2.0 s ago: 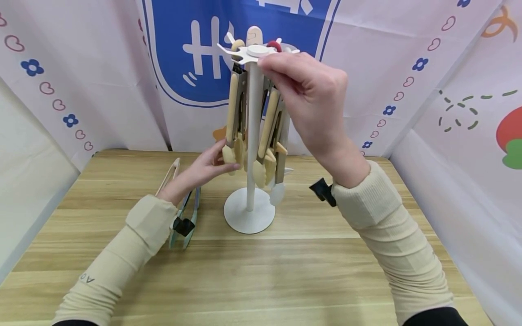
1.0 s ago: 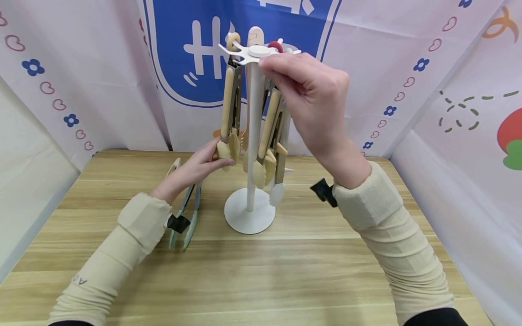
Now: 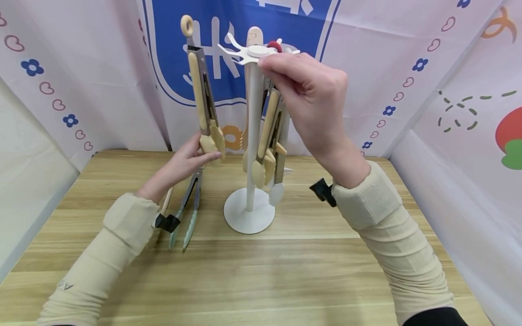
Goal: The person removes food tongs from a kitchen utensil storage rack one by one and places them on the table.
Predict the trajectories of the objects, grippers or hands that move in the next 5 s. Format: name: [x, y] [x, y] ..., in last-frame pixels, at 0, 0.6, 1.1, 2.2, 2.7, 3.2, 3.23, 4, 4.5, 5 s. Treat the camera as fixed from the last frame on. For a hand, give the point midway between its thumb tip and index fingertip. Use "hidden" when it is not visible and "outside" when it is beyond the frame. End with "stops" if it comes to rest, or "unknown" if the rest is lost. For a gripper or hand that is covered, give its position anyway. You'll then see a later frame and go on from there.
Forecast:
yellow silicone and steel tongs: [203, 98] [171, 96] [147, 102] [116, 112] [113, 122] [111, 139] [111, 141] [112, 165] [115, 176] [119, 187]
left hand: [212, 142] [188, 143] [165, 148] [129, 153] [118, 161] [111, 170] [111, 171] [108, 190] [108, 198] [111, 210]

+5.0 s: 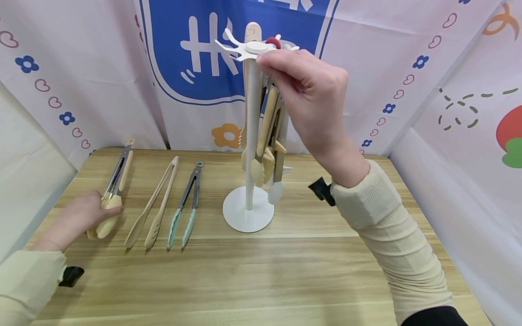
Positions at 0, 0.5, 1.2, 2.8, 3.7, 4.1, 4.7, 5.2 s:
yellow silicone and steel tongs: [117, 186] [123, 191] [129, 197] hidden [116, 230] stops
left hand: [108, 209] [113, 216] [118, 221] unknown

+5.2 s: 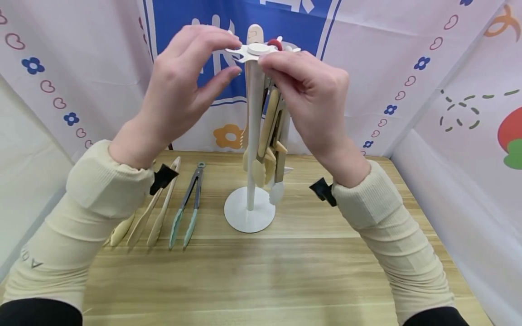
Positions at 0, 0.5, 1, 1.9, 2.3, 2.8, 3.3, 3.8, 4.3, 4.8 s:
right hand: [255, 64] [256, 64] [279, 75] [273, 131] [267, 139] [264, 146] [259, 150] [255, 158] stops

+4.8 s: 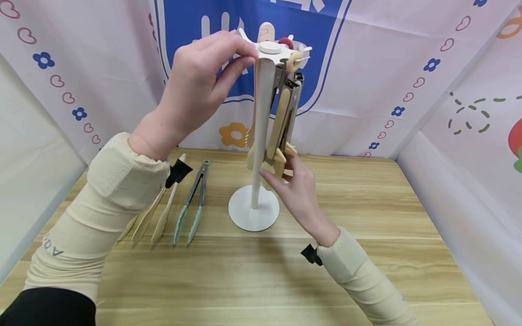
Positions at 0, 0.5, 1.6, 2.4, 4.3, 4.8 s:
yellow silicone and steel tongs: [281, 122] [288, 122] [318, 121] [330, 131] [319, 190] [317, 197]
right hand: [261, 159] [265, 160] [297, 159] [313, 166] [311, 211] [310, 216]

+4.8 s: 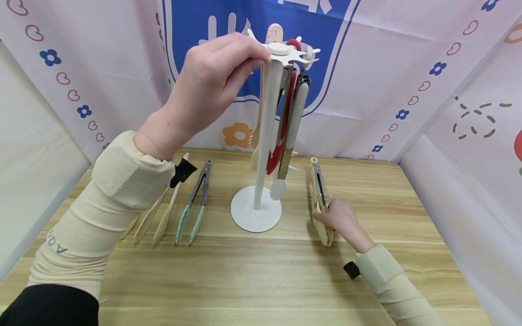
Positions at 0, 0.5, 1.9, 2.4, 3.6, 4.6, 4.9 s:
yellow silicone and steel tongs: [321, 199] [319, 204] [319, 207] [318, 213] stops
right hand: [313, 217] [312, 220] [311, 208] [304, 174] [278, 171] stops

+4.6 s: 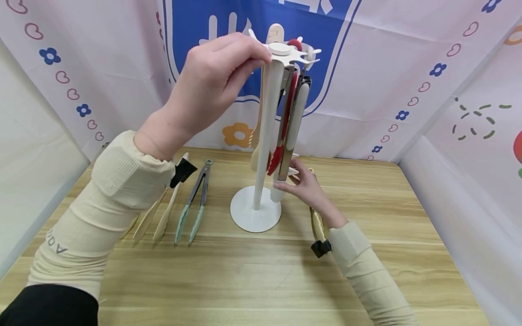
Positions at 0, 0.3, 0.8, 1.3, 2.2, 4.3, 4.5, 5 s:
white silicone and steel tongs: [293, 129] [296, 130] [298, 130] [303, 127] [328, 121] [360, 148] [356, 156] [352, 171]
right hand: [272, 172] [275, 173] [276, 175] [279, 172] [303, 163] [342, 181] [343, 186] [342, 195]

